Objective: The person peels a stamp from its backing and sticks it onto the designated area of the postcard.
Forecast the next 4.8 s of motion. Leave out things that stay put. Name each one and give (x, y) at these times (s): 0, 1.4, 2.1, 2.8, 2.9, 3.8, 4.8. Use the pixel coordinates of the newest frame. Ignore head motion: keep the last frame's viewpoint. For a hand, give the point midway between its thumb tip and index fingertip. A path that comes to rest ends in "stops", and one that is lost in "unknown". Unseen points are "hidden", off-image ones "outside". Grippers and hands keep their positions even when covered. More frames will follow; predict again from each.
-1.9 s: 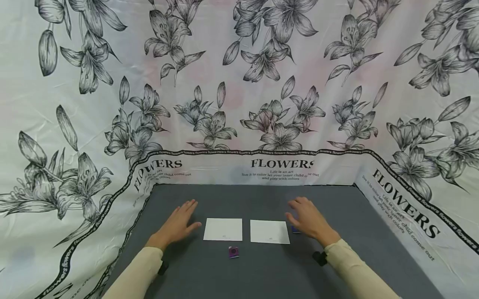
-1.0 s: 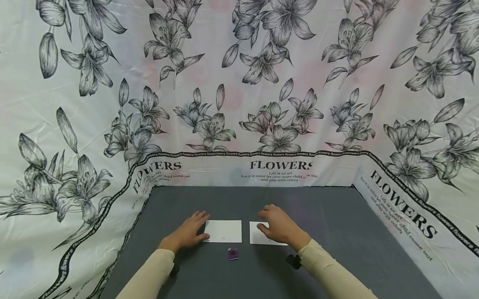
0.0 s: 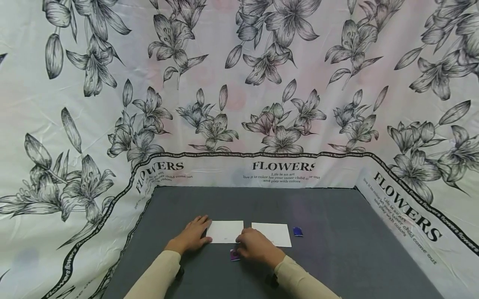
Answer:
purple stamp: (234, 255) (236, 257) (237, 249) (236, 243) (236, 243) (237, 233) (235, 233)
left hand: (216, 229) (215, 229) (215, 230) (215, 228) (215, 228) (232, 220) (238, 229)
right hand: (243, 246) (242, 248) (242, 240) (242, 236) (242, 235) (243, 227) (241, 226)

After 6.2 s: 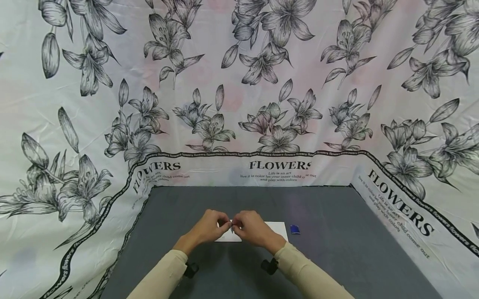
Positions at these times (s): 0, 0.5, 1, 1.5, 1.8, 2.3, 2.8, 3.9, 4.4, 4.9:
white stamp backing paper: hidden hidden hidden hidden hidden hidden (234, 228) (236, 231) (234, 236) (232, 244)
right hand: (237, 226) (237, 226) (237, 226) (236, 227) (237, 226) (239, 226) (240, 225) (244, 227) (243, 231) (241, 238)

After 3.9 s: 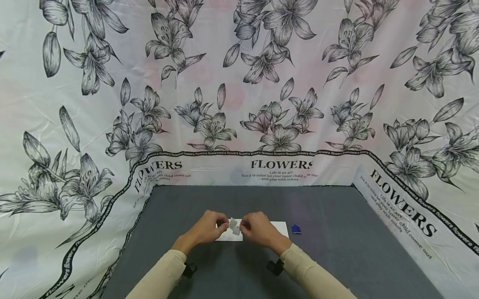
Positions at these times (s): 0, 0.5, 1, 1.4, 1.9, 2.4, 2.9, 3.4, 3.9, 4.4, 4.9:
white stamp backing paper: (237, 230) (235, 235) (233, 243) (232, 251) (232, 257) (233, 260) stops
right hand: (245, 226) (244, 231) (242, 238) (240, 244) (239, 249) (240, 253) (241, 253) (243, 251) (245, 243) (247, 236) (246, 231)

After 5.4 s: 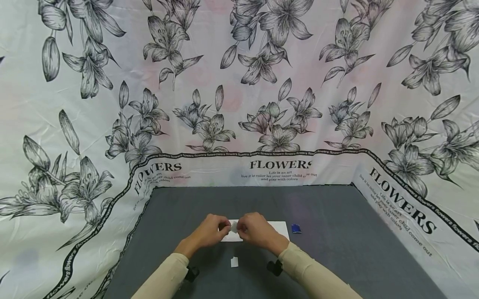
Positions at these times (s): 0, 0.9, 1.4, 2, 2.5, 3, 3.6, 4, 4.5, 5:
left hand: (234, 228) (236, 229) (238, 229) (237, 226) (235, 225) (235, 224) (235, 221) (236, 218) stops
right hand: (243, 230) (239, 229) (239, 230) (240, 227) (241, 225) (241, 225) (242, 221) (243, 217) stops

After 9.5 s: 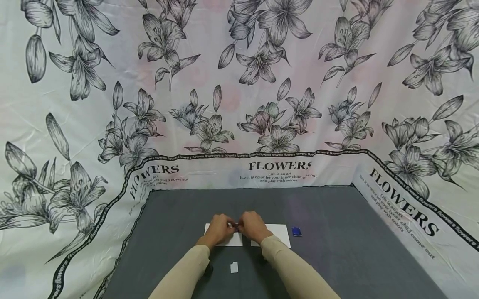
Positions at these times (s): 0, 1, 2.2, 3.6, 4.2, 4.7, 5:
left hand: (238, 226) (238, 226) (237, 227) (249, 218) (254, 225) (257, 229) (258, 232)
right hand: (243, 226) (244, 226) (245, 225) (273, 210) (290, 213) (298, 218) (301, 221)

